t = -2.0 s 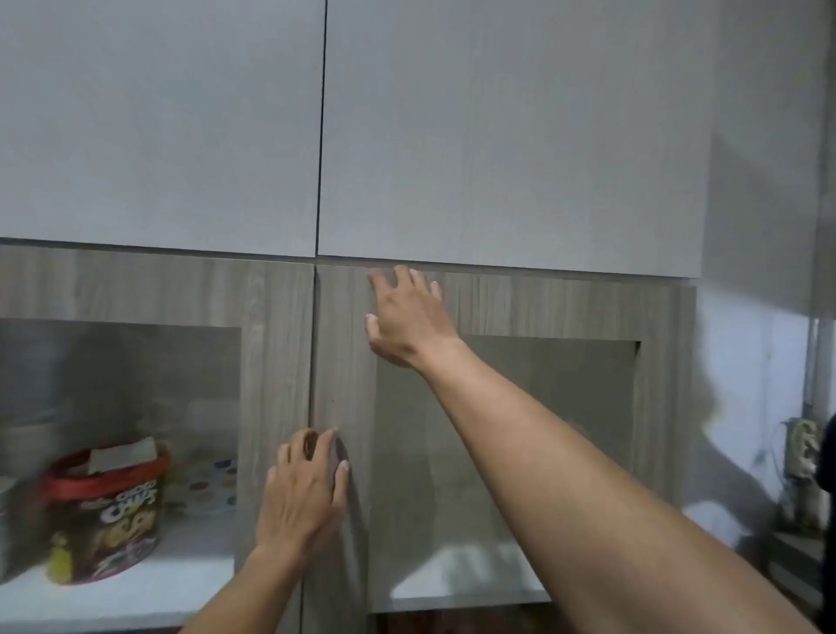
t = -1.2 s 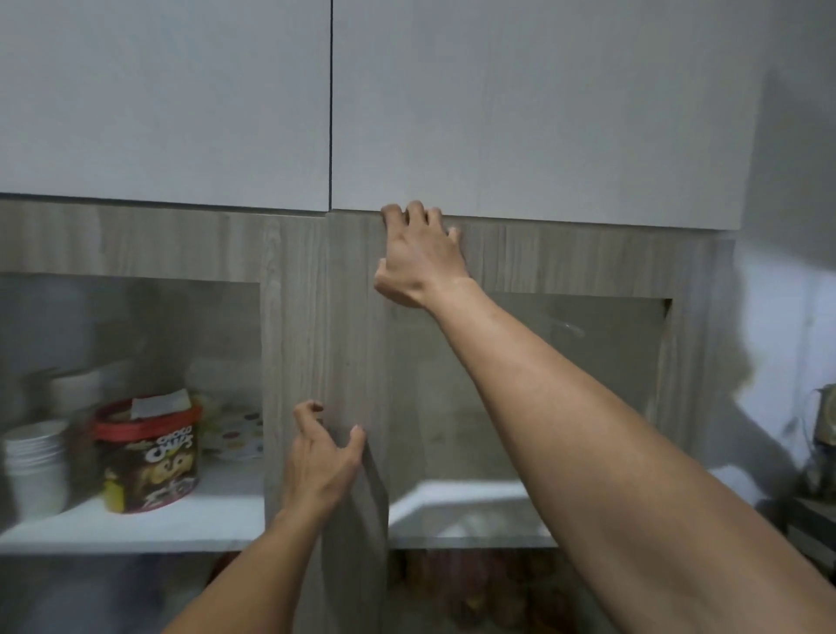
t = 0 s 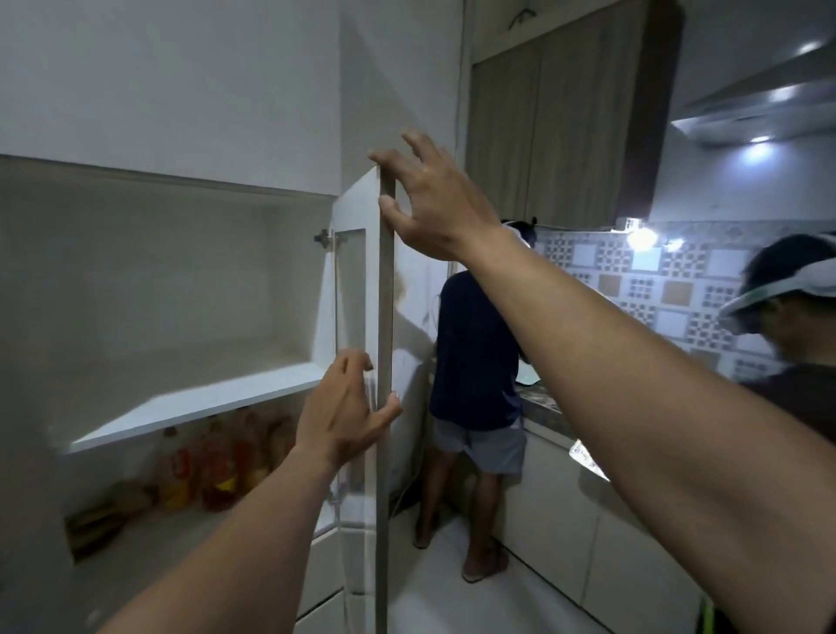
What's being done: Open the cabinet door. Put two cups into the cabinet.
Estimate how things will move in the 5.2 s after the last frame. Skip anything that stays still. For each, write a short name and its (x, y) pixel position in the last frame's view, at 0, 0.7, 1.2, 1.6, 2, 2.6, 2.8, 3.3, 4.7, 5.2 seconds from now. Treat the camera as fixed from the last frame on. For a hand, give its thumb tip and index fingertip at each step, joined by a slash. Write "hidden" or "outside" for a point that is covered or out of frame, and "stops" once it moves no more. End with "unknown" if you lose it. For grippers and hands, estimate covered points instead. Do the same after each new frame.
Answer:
wood-framed glass cabinet door: (359, 438) (417, 413) (426, 397) (426, 392) (447, 384) stops
left hand: (400, 394)/(375, 370) (542, 359)/(504, 306) (560, 352)/(545, 299) (561, 340)/(541, 298) (392, 330)/(372, 295) outside outside unknown
right hand: (384, 198)/(377, 155) (549, 242)/(546, 197) (564, 262)/(563, 224) (560, 257)/(562, 219) (421, 285)/(418, 249) outside outside outside outside outside

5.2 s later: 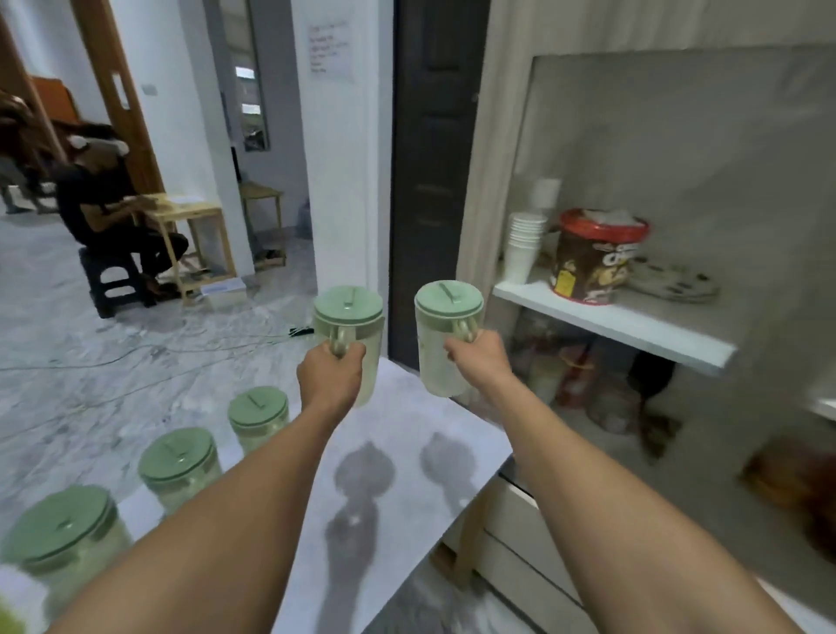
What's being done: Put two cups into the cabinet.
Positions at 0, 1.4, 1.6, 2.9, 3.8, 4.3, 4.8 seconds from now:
translucent cup with green lid: (448, 337) hidden hidden outside outside outside outside
translucent cup with green lid: (349, 342) outside outside outside outside outside outside
left hand: (356, 344)/(355, 367) outside outside outside outside outside outside

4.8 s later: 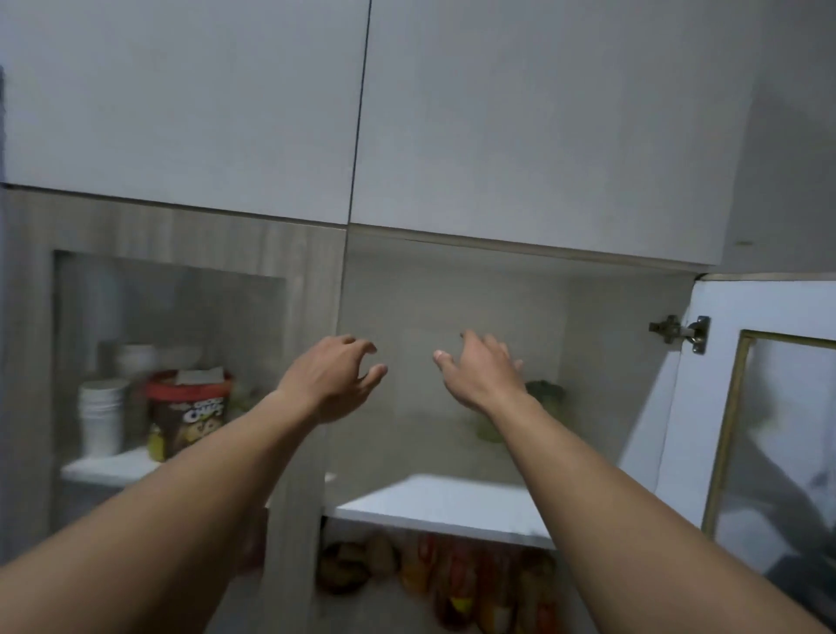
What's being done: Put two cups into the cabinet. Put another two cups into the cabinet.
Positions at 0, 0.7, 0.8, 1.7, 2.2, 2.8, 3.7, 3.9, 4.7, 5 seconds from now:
translucent cup with green lid: hidden hidden hidden hidden outside outside outside (126, 545) (527, 452) (511, 428)
translucent cup with green lid: hidden hidden hidden hidden hidden hidden outside outside (416, 431) (418, 409)
left hand: (386, 364)/(373, 347) outside outside unknown
right hand: (438, 351)/(463, 340) outside outside outside outside outside outside (88, 552)/(91, 562) (540, 450)/(537, 450) (517, 422)/(518, 423)

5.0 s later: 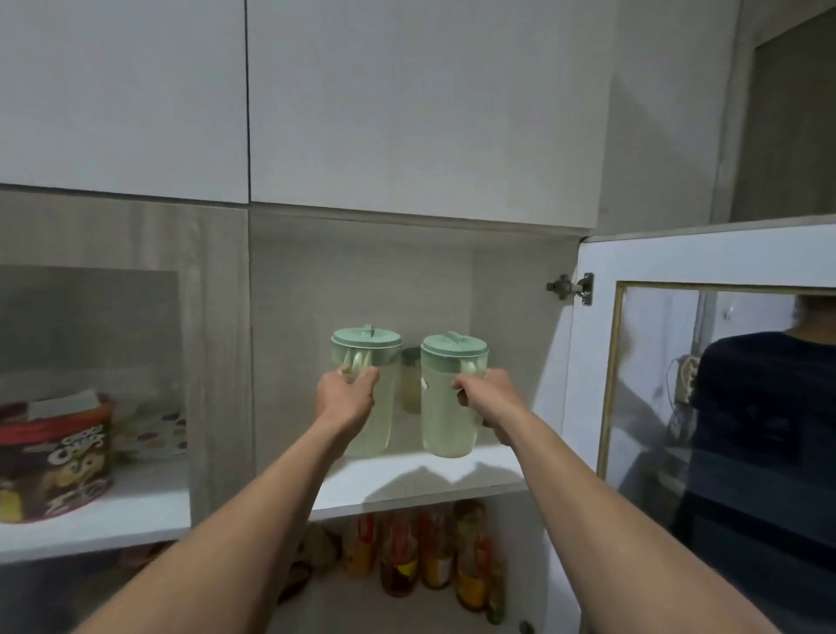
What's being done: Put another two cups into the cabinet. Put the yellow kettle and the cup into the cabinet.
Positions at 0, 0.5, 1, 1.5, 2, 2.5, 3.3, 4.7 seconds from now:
translucent cup with green lid: (452, 393) (414, 377) (383, 382) (379, 376) (378, 376) (377, 384) stops
translucent cup with green lid: (364, 391) (356, 372) (336, 383) stops
left hand: (371, 373)/(374, 387) (365, 359)/(364, 371) (346, 371)/(344, 381) (346, 376)/(344, 384) (351, 374)/(324, 381) (364, 357)/(348, 339) (302, 337)/(283, 312) unknown
right hand: (459, 386)/(459, 388) (416, 370)/(418, 373) (376, 380)/(378, 384) (376, 375)/(380, 377) (375, 375)/(382, 374) (384, 364)/(399, 344) (329, 337)/(350, 311) unknown

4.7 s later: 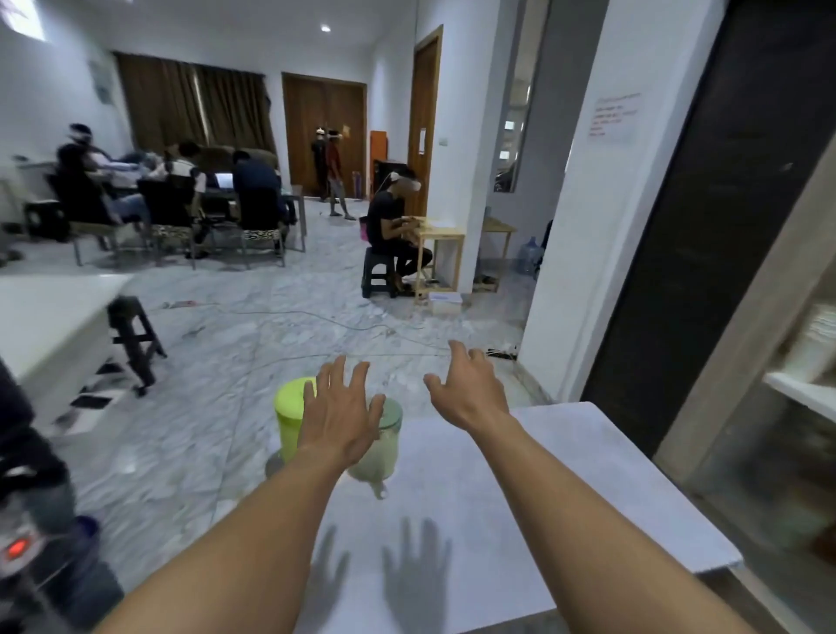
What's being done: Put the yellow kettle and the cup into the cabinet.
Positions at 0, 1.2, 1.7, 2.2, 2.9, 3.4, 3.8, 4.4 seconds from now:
translucent cup with green lid: (378, 442) (382, 427) (440, 411) (693, 463) hidden hidden hidden hidden
yellow plastic kettle: (295, 418) (304, 428) (343, 392) (542, 378) outside hidden hidden outside
left hand: (380, 390)/(362, 361) (315, 420)/(308, 426) (354, 376)/(346, 388) (571, 341)/(552, 373) outside unknown
right hand: (431, 371)/(454, 346) (378, 442)/(384, 445) (441, 413)/(445, 421) (696, 448)/(692, 465) unknown

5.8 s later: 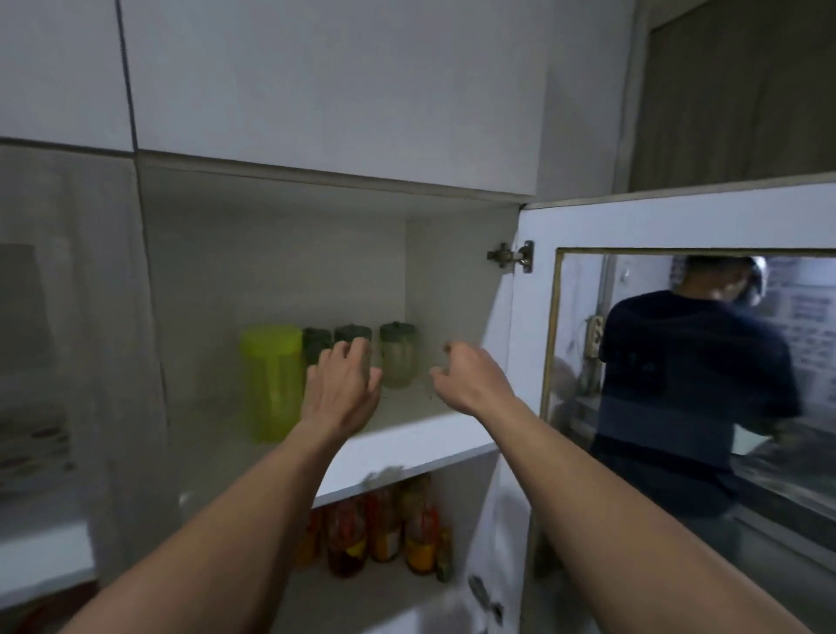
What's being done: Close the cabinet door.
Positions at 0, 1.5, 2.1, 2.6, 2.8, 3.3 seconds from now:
wood-framed glass cabinet door: (679, 457) (759, 418) outside outside (427, 632) (381, 438)
left hand: (373, 364)/(368, 353) outside outside outside/(534, 14) (254, 125)/(246, 58) (172, 207)/(181, 141)
right hand: (436, 367)/(448, 353) outside outside (545, 139)/(502, 115) (347, 226)/(360, 152) (296, 239)/(308, 177)

